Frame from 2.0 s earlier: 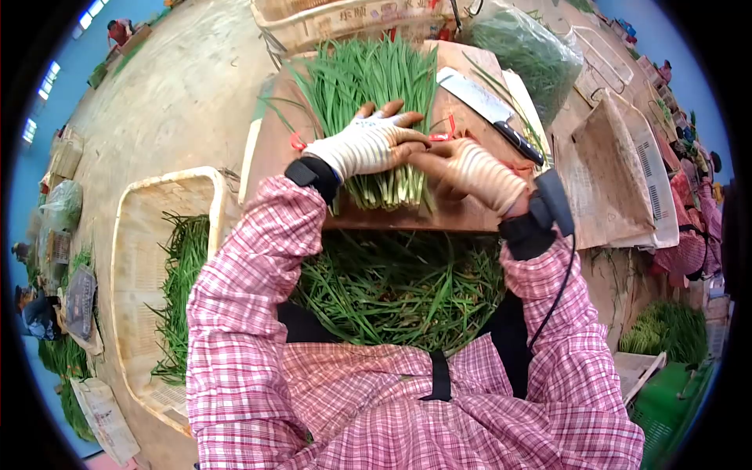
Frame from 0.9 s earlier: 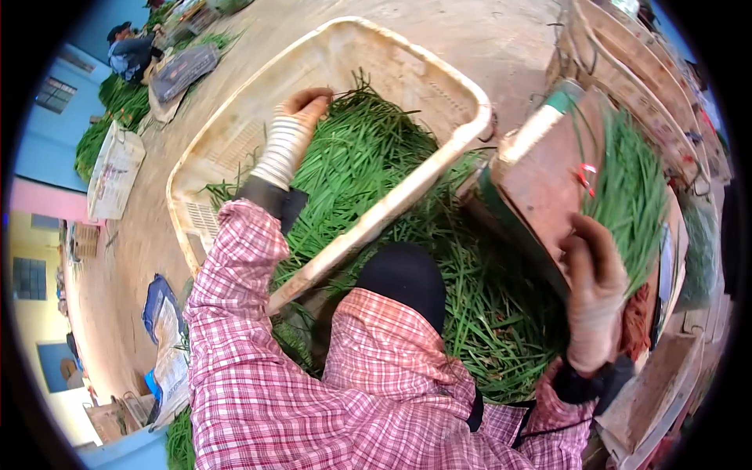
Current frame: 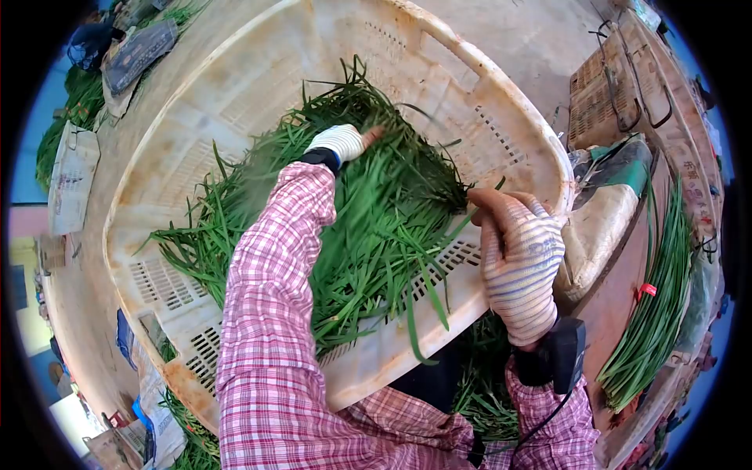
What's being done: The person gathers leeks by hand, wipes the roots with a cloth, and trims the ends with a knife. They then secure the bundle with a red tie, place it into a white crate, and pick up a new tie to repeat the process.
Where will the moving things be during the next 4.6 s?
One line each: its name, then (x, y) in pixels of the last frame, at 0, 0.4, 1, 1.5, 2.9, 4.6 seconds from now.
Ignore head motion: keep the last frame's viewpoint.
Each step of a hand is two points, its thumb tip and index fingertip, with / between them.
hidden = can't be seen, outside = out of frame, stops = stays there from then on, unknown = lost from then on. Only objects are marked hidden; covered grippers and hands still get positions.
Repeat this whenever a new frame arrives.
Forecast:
bunch of green leeks: hidden (385, 191) (399, 195) (382, 190) (335, 211) hidden
left hand: (380, 120)/(348, 130) (411, 153)/(381, 133) (418, 166)/(421, 149) (391, 156)/(387, 122) (444, 264)/(437, 206) unknown
right hand: (488, 219)/(480, 198) (489, 220)/(484, 198) (493, 219)/(491, 201) (471, 213)/(485, 170) (406, 161)/(391, 147) unknown

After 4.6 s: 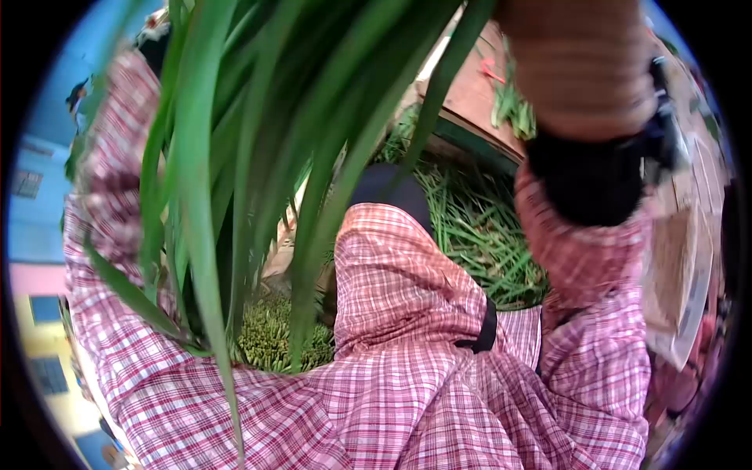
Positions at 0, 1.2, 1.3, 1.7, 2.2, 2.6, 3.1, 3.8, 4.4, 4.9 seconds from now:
bunch of green leeks: hidden (487, 276) (481, 280) (485, 282) (483, 261) (497, 267) (486, 253) (506, 262) (501, 256) (511, 272)

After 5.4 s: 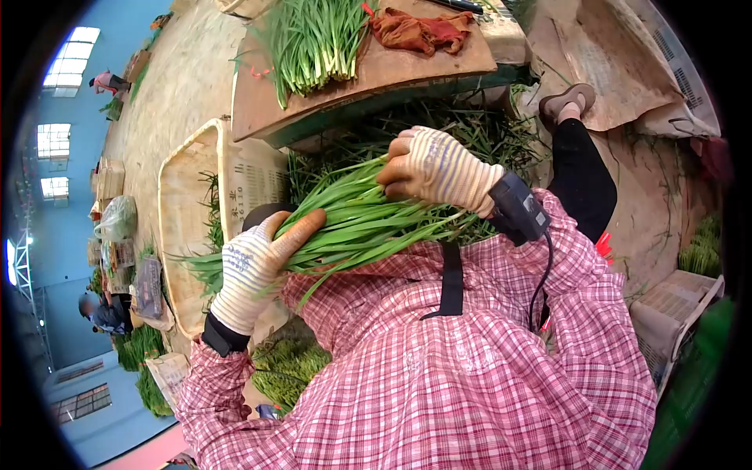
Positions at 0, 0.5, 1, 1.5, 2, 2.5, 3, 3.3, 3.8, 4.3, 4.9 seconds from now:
bunch of green leeks: (335, 226) (327, 233) (327, 222) (314, 194) (335, 198) (343, 231) (342, 221) (338, 226) (343, 219) (344, 211) (351, 215)
orange-red cloth: (421, 32) (421, 32) (421, 32) (421, 32) (366, 113) (414, 144) (415, 155) (472, 115) (418, 152) (465, 116) (422, 151)
left hand: (299, 248)/(321, 213) (291, 249)/(315, 217) (298, 247)/(302, 207) (303, 253)/(297, 207) (328, 253)/(328, 206) (334, 288)/(336, 239) (333, 281)/(337, 236) (330, 279)/(330, 238) (337, 273)/(337, 234) (339, 263)/(344, 242) (347, 270)/(345, 236)
right hand: (399, 185)/(389, 174) (437, 140)/(428, 132) (434, 149)/(426, 135) (433, 37)/(445, 18) (395, 97)/(371, 57) (433, 151)/(414, 124) (416, 182)/(400, 148) (465, 140)/(451, 125) (426, 164)/(412, 145) (469, 118)/(449, 104) (428, 152)/(420, 139)

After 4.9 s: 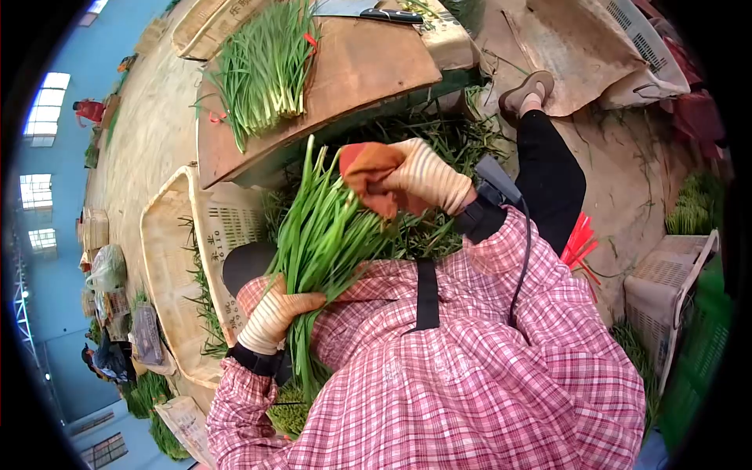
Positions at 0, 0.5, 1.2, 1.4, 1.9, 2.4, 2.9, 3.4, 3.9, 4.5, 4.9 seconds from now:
bunch of green leeks: (317, 249) (317, 256) (326, 253) (318, 260) (332, 276) (316, 259) (324, 253) (326, 244) (322, 241) (320, 251) (334, 259)
orange-red cloth: (376, 176) (435, 131) (391, 154) (440, 134) (423, 164) (423, 145) (385, 166) (401, 166) (403, 157) (442, 125) (407, 163)
left hand: (321, 303)/(316, 270) (318, 309)/(312, 269) (315, 315)/(313, 273) (304, 316)/(302, 276) (314, 322)/(313, 285) (302, 311)/(305, 272) (321, 300)/(322, 274) (321, 295)/(317, 275) (317, 291)/(316, 269) (313, 305)/(312, 281) (320, 311)/(322, 284)
right hand: (380, 178)/(371, 166) (415, 139)/(408, 132) (384, 177)/(376, 163) (424, 136)/(420, 133) (418, 155)/(413, 148) (421, 151)/(407, 143) (378, 198)/(375, 180) (389, 182)/(380, 173) (401, 177)/(390, 174) (460, 120)/(439, 117) (409, 179)/(403, 170)

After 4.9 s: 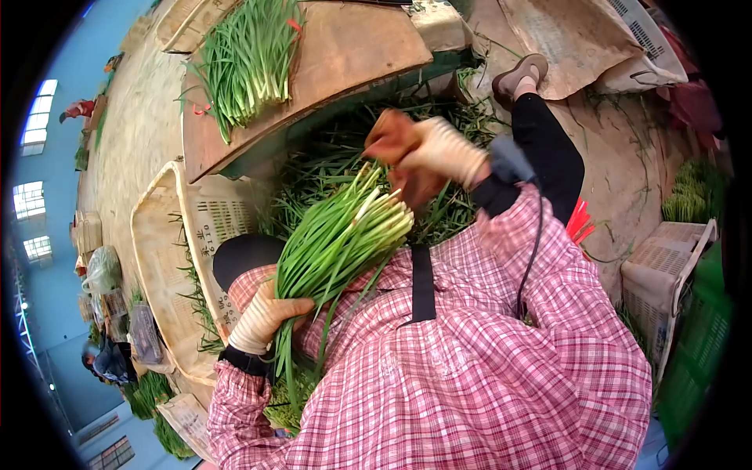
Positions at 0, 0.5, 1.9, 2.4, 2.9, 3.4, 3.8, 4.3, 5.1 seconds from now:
orange-red cloth: (397, 147) (427, 138) (417, 134) (353, 181) (370, 153) (374, 164) (393, 152) (367, 171) (370, 162)
left hand: (311, 305)/(312, 276) (308, 311)/(304, 273) (299, 295)/(318, 283) (307, 284)/(328, 279) (318, 282)/(332, 268) (322, 281)/(331, 262) (318, 284)/(330, 272) (320, 287)/(331, 273) (325, 310)/(330, 277)
right hand: (400, 164)/(393, 155) (413, 126)/(405, 119) (404, 153)/(395, 141) (361, 177)/(346, 162) (362, 172)/(348, 152) (372, 170)/(362, 155) (381, 157)/(373, 150) (372, 185)/(360, 171) (370, 176)/(343, 173)

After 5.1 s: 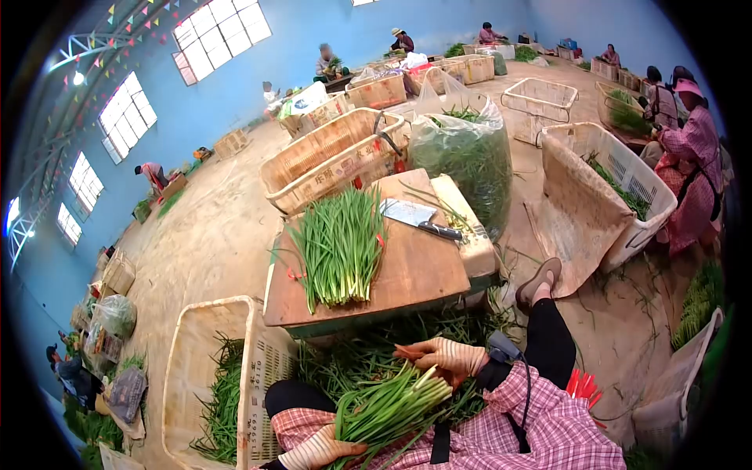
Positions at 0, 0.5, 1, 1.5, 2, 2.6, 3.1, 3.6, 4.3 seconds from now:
bunch of green leeks: (376, 414) (349, 397) (379, 392) (404, 410) (413, 405) (400, 417) (397, 409) (390, 401) (363, 435)
orange-red cloth: (417, 356) (450, 284) (431, 269) stops
left hand: (362, 447)/(371, 427) (338, 438)/(341, 415) (375, 430)/(378, 403) (396, 438)/(395, 398) (395, 452)/(411, 406) (384, 427)/(398, 398) (381, 412)/(376, 379) (366, 404)/(369, 369) (346, 431)/(389, 426)
right hand: (418, 365)/(400, 360) (423, 245)/(419, 228) (456, 340)/(417, 330) (443, 342)/(422, 328) (444, 336)/(407, 346) (460, 333)/(425, 337) (468, 334)/(428, 330) (453, 296)/(433, 299) outside

